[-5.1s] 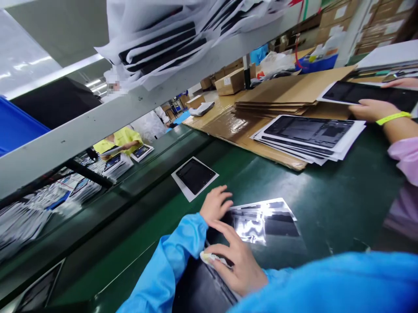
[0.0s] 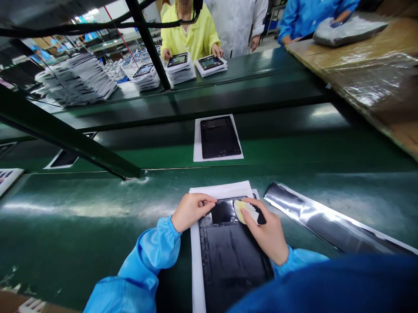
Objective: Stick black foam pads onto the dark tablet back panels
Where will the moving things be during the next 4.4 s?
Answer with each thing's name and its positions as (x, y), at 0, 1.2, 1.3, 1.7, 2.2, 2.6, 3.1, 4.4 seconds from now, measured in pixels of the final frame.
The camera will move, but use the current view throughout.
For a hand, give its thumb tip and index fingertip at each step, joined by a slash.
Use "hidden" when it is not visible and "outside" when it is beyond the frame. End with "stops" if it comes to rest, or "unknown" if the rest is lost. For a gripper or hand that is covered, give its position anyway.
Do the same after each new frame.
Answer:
yellow and white sponge: (247, 212) (245, 212) (245, 212) (245, 212) (246, 212) (245, 211) (219, 211) (258, 212)
black foam pad: (224, 212) (223, 212) (223, 212) (223, 212) (224, 212) (233, 207) stops
left hand: (212, 204)/(215, 203) (213, 206)/(217, 204) (213, 206)/(217, 204) (213, 206)/(217, 204) (214, 207)/(217, 197) (216, 225)/(217, 211) (215, 232)/(215, 212) (231, 233)/(239, 220)
right hand: (243, 209)/(241, 203) (243, 210)/(241, 203) (242, 210)/(241, 203) (242, 210)/(241, 204) (242, 209)/(241, 203) (242, 209)/(241, 203) (220, 210)/(215, 204) (259, 209)/(257, 202)

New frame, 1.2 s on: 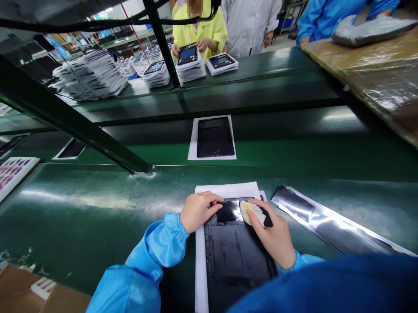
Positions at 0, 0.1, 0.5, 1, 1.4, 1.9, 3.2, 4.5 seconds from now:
yellow and white sponge: (252, 213) (252, 213) (252, 213) (253, 213) (252, 212) (225, 210) (265, 213) (257, 244)
black foam pad: (229, 211) (229, 211) (229, 212) (230, 212) (240, 208) stops
left hand: (219, 205)/(223, 203) (219, 205)/(223, 203) (218, 205)/(222, 203) (220, 206)/(223, 196) (222, 224)/(223, 210) (220, 231)/(221, 211) (237, 233)/(245, 221) (238, 192)/(238, 191)
right hand: (250, 211)/(248, 204) (249, 211)/(248, 204) (249, 210)/(248, 204) (249, 210)/(248, 204) (249, 210)/(248, 204) (226, 209)/(222, 202) (267, 210)/(264, 204) (257, 236)/(252, 228)

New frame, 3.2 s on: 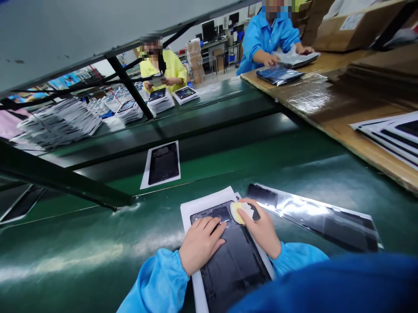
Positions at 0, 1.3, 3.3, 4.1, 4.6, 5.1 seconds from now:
yellow and white sponge: (242, 212) (237, 241) (299, 218) (264, 231) stops
dark tablet back panel on white sheet: (229, 259) (229, 259) (246, 192) (281, 124) (277, 128) (282, 132)
black foam pad: (221, 215) (221, 215) (263, 159) hidden hidden hidden
left hand: (224, 238)/(229, 225) (214, 199)/(216, 199) (229, 187)/(232, 177) (283, 117)/(276, 116) (285, 122)/(277, 121) (295, 134)/(288, 128)
right hand: (242, 209)/(240, 204) (236, 233)/(231, 228) (307, 209)/(299, 199) (261, 232)/(254, 226) unknown

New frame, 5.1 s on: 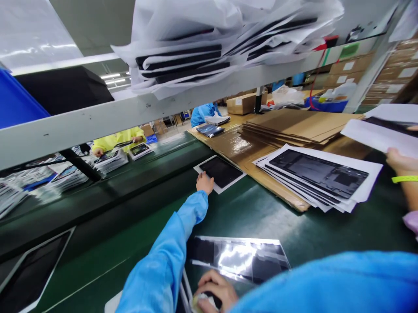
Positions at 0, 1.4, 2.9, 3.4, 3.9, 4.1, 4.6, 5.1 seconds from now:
yellow and white sponge: (205, 302) (214, 305) hidden hidden hidden (181, 266) (166, 277) (165, 283)
dark tablet back panel on white sheet: (220, 172) (138, 216) stops
black foam pad: hidden (209, 254) outside outside (151, 289) (153, 293) (149, 297) (149, 299)
shiny backing strip with foam pads: (239, 258) (239, 269) (221, 252) stops
left hand: (216, 179)/(213, 174) (215, 272)/(209, 241) outside/(161, 287) outside/(147, 301) (129, 292)/(137, 281) (134, 292)/(141, 288) (137, 294)/(144, 291) (137, 295)/(143, 293)
right hand: (198, 301)/(192, 300) (206, 297)/(204, 293) unknown

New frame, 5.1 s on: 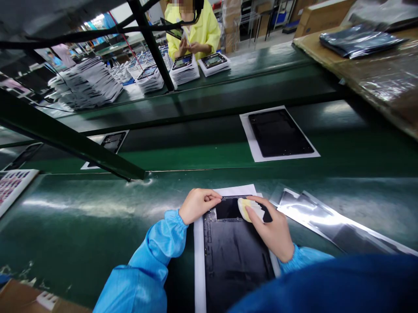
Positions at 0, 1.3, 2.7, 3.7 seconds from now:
left hand: (219, 200)/(221, 201) (219, 200)/(221, 201) (219, 203)/(222, 200) (217, 219)/(219, 206)

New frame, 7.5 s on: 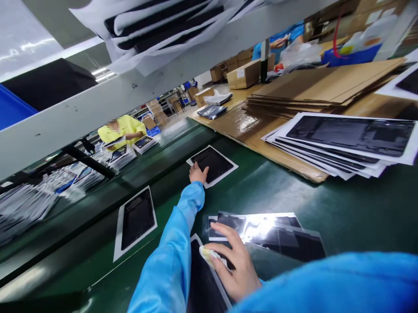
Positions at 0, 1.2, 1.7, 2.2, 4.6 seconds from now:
yellow and white sponge: (212, 256) hidden hidden hidden (221, 254)
dark tablet back panel on white sheet: (212, 164) (192, 188) stops
shiny backing strip with foam pads: (261, 230) (269, 235) (268, 234) (266, 241) (237, 244)
left hand: (209, 165)/(204, 161) (269, 260)/(266, 227) (270, 254)/(269, 236) (257, 245)/(261, 248) (169, 263)/(172, 265)

